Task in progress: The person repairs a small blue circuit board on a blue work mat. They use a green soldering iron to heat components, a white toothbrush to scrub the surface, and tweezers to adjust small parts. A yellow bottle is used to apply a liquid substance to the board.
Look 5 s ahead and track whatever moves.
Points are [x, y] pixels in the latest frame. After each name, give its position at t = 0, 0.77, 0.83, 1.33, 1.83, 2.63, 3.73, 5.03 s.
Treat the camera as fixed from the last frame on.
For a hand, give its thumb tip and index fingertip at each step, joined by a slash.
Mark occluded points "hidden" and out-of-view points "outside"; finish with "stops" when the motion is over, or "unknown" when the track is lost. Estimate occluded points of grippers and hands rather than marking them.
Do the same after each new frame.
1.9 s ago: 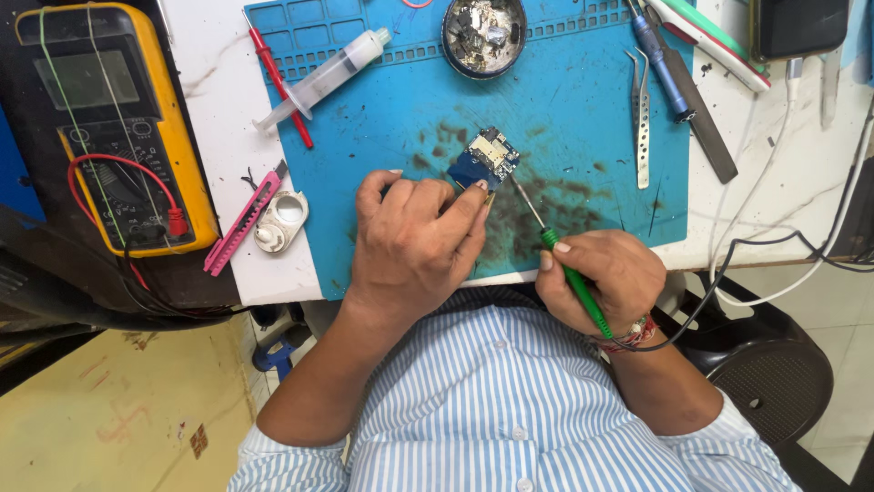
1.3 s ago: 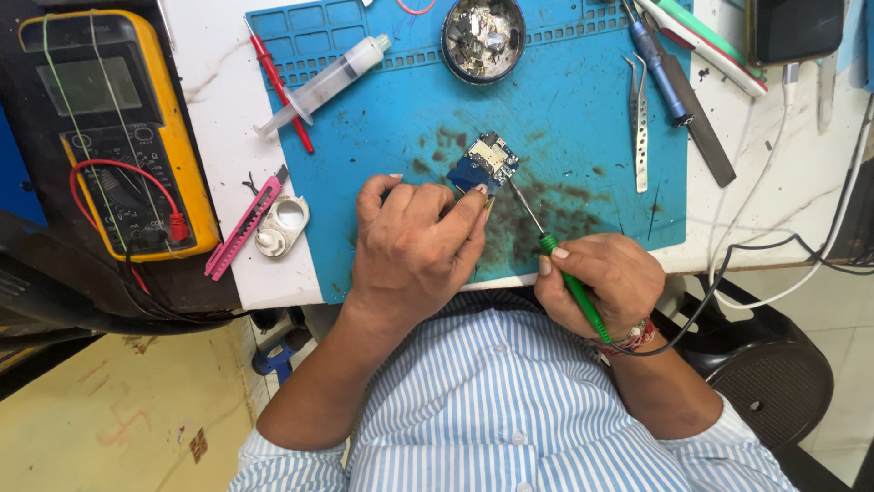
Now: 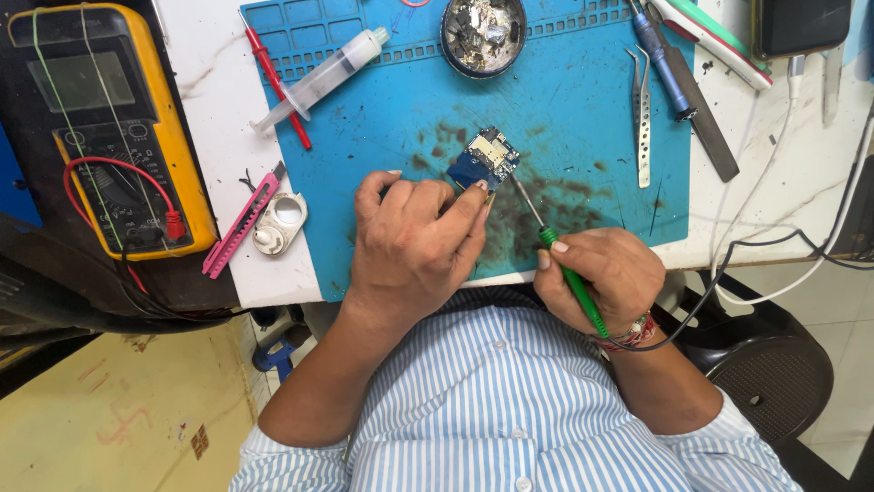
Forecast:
green soldering iron: [561, 258] [561, 255] [559, 257] [560, 258] [557, 256] [558, 252] [557, 251] [859, 283]
right hand: [548, 246]/[561, 245] [548, 246]/[561, 244] [546, 247]/[557, 247] [543, 247]/[556, 245] [541, 247]/[554, 245] [539, 245]/[555, 241] [540, 245]/[555, 241] [770, 223]/[769, 225]

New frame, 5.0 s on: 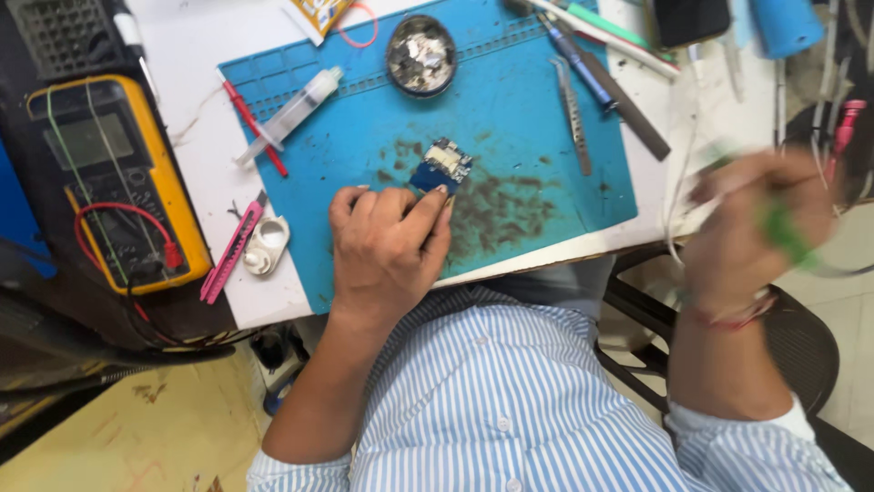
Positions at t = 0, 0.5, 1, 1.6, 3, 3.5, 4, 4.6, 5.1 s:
small blue circuit board: [438, 169] [436, 173] [440, 182] [440, 184] [452, 210] [451, 206] [447, 206] [456, 208] [459, 205]
white and red toothbrush: [604, 37] [604, 37] [604, 37] [571, 7] [473, 199] [473, 203] [458, 192] [466, 157] [494, 163]
left hand: [447, 213]/[441, 192] [445, 214]/[438, 193] [447, 218]/[436, 187] [444, 218]/[428, 179] [434, 212]/[434, 177] [433, 218]/[433, 182] [432, 218]/[429, 182] [437, 218]/[431, 183] [436, 213]/[417, 181]
right hand: [694, 187]/[695, 190] outside [757, 12]/outside [594, 26]/[600, 27] [509, 256]/[478, 199] [506, 251]/[477, 197] [503, 255]/[472, 197] [507, 194]/[487, 163] [494, 175]/[498, 147]

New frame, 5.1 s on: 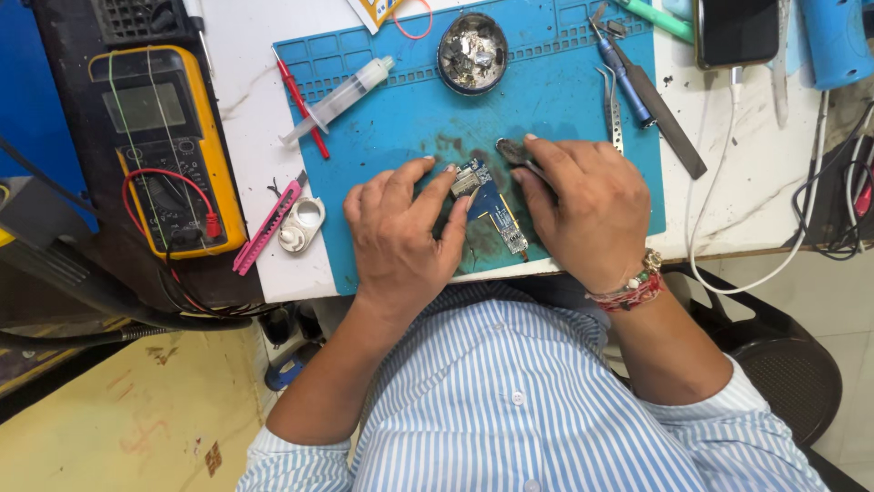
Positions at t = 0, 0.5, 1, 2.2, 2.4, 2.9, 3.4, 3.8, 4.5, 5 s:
white and red toothbrush: [527, 161] [519, 154] [500, 154] [493, 178] [491, 174] [518, 175] [648, 76] stops
curved metal tweezers: [613, 119] [613, 119] [613, 119] [613, 119] [613, 119] [613, 119] [607, 121] [552, 238] [567, 206] [544, 172]
left hand: [464, 204]/[450, 170] [462, 204]/[455, 167] [466, 211]/[456, 166] [471, 216]/[456, 167] [473, 214]/[457, 168] [471, 215]/[456, 168] [470, 213]/[463, 165] [481, 228]/[481, 193] [475, 217]/[462, 190] [473, 215]/[464, 186]
right hand: [525, 173]/[532, 146] [514, 169]/[518, 135] [512, 178]/[503, 157] [501, 192]/[496, 181] [502, 198]/[495, 186] [548, 191]/[528, 178] [602, 143]/[622, 135] [539, 236]/[543, 218] [539, 183]/[547, 173] [508, 170]/[510, 157]

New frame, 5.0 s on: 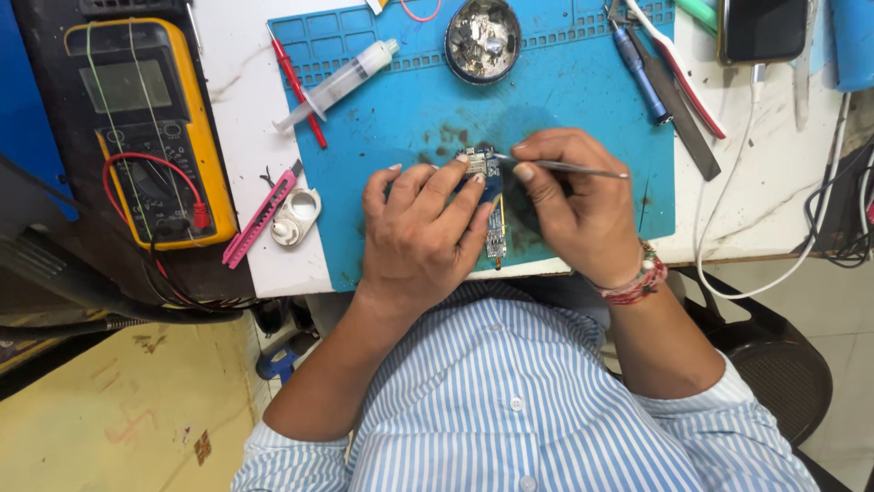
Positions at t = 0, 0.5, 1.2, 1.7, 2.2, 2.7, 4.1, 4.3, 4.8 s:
right hand: [525, 163]/[528, 150] [513, 164]/[521, 160] [517, 161]/[523, 158] [523, 160]/[528, 156] [520, 168]/[527, 166] [522, 168]/[530, 167] [516, 176]/[524, 173] [513, 175]/[521, 171] [512, 171]/[521, 167]

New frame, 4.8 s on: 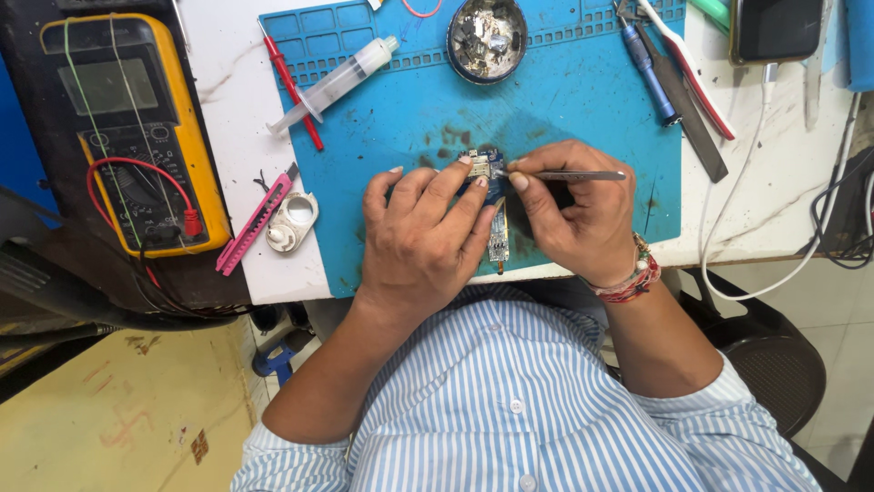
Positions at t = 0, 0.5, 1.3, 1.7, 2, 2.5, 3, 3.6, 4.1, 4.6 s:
curved metal tweezers: [560, 175] [559, 172] [560, 182] [560, 182] [559, 183] [559, 182] [561, 182] [570, 186] [550, 215] [542, 224]
right hand: [516, 172]/[525, 168] [517, 168]/[526, 163] [521, 177]/[527, 172] [517, 177]/[526, 172] [516, 180]/[525, 175] [517, 178]/[525, 174] [517, 177]/[526, 173] [542, 176]/[546, 152] [526, 206]/[528, 188] [518, 212]/[522, 196]

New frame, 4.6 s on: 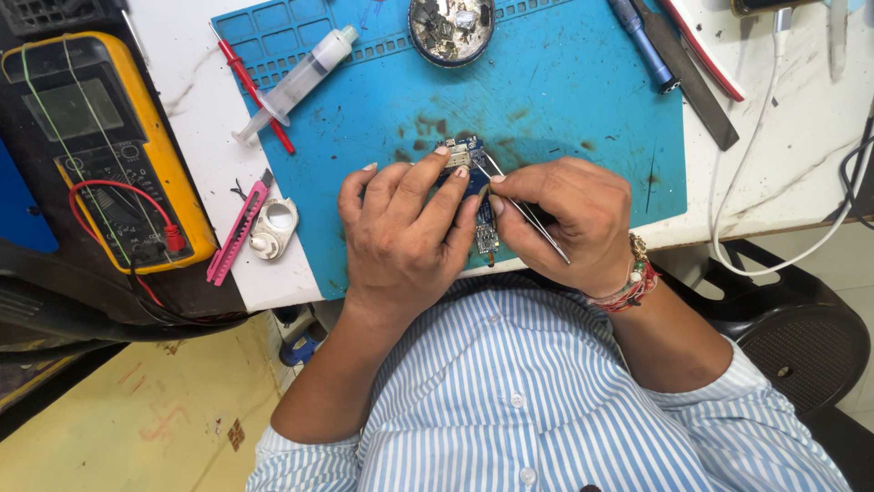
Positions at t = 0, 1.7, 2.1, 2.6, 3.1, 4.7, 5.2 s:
right hand: [499, 200]/[500, 182] [502, 209]/[501, 194] [506, 193]/[516, 169] [508, 197]/[508, 179] [510, 201]/[507, 186] stops

